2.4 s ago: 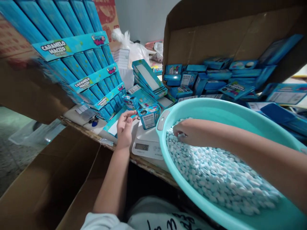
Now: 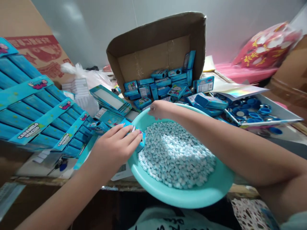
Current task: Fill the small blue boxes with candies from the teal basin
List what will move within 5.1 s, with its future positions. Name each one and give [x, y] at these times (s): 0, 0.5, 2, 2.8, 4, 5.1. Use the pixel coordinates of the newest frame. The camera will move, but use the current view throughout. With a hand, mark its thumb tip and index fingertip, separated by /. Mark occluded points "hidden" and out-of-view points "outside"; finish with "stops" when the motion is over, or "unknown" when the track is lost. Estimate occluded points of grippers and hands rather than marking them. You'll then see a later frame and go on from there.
small blue candy box: [135, 136] [131, 137] [113, 136] [113, 136] [126, 133] [116, 138]
left hand: [134, 144]/[145, 138] [128, 143]/[142, 137] [98, 140]/[102, 135] [94, 141]/[101, 135] [120, 143]/[128, 128] [106, 144]/[111, 135]
right hand: [150, 115]/[154, 118] [150, 115]/[154, 117] [149, 124]/[153, 116] [150, 125]/[153, 117] [150, 126]/[153, 116] [152, 141]/[155, 132]

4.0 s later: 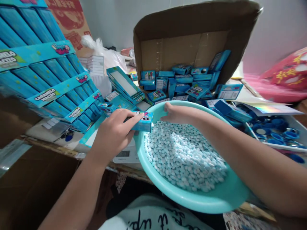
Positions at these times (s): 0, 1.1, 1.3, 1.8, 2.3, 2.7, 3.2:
small blue candy box: [140, 121] [125, 123] stops
left hand: [133, 129]/[145, 116] [117, 127]/[121, 119] [93, 121]/[115, 116] [92, 120]/[113, 119] [92, 119]/[112, 120] stops
right hand: [161, 120]/[166, 110] [161, 135]/[165, 127] [161, 134]/[165, 129] [163, 134]/[165, 132] [164, 135]/[164, 132] [166, 134]/[164, 132] [169, 133]/[165, 133]

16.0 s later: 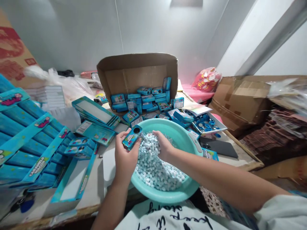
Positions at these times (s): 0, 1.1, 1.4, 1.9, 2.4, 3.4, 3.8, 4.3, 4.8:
small blue candy box: [132, 138] [153, 146] [152, 147] [153, 146] [152, 146] [151, 146] [149, 146] [150, 145] [140, 140]
handful of white and blue candies: [151, 144] [161, 132] [161, 136] [163, 135] [160, 136] hidden hidden hidden hidden
left hand: [140, 138]/[130, 134] [156, 151]/[155, 140] [156, 152]/[155, 141] [156, 152]/[156, 141] [157, 151]/[154, 140] [156, 149]/[152, 139] [155, 149]/[150, 139] [154, 148]/[150, 138] [146, 141]/[138, 133]
right hand: [153, 131]/[146, 136] [162, 123]/[158, 126] [162, 122]/[159, 128] [162, 122]/[160, 129] [162, 123]/[159, 130] [158, 129]/[152, 134] [157, 133]/[146, 132] [165, 125]/[153, 127] [155, 134]/[149, 131]

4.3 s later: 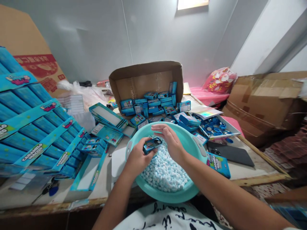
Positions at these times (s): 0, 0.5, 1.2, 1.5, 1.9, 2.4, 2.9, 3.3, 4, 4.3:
small blue candy box: [152, 145] [143, 140] [142, 139] [143, 140] [143, 139] [156, 148] [158, 150] [157, 149] [158, 150] [157, 152]
handful of white and blue candies: hidden hidden hidden hidden [159, 149] [164, 135] [162, 139] [161, 142] [163, 141] [164, 144]
left hand: [156, 149]/[153, 140] [148, 141]/[142, 134] [147, 138]/[140, 132] [148, 139]/[142, 133] [147, 140]/[141, 133] [160, 154]/[160, 143] [162, 156]/[162, 144] [161, 154]/[161, 142] [162, 156]/[162, 143] [162, 157]/[161, 143]
right hand: [164, 127]/[154, 128] [158, 136]/[153, 133] [149, 184]/[145, 157] unknown

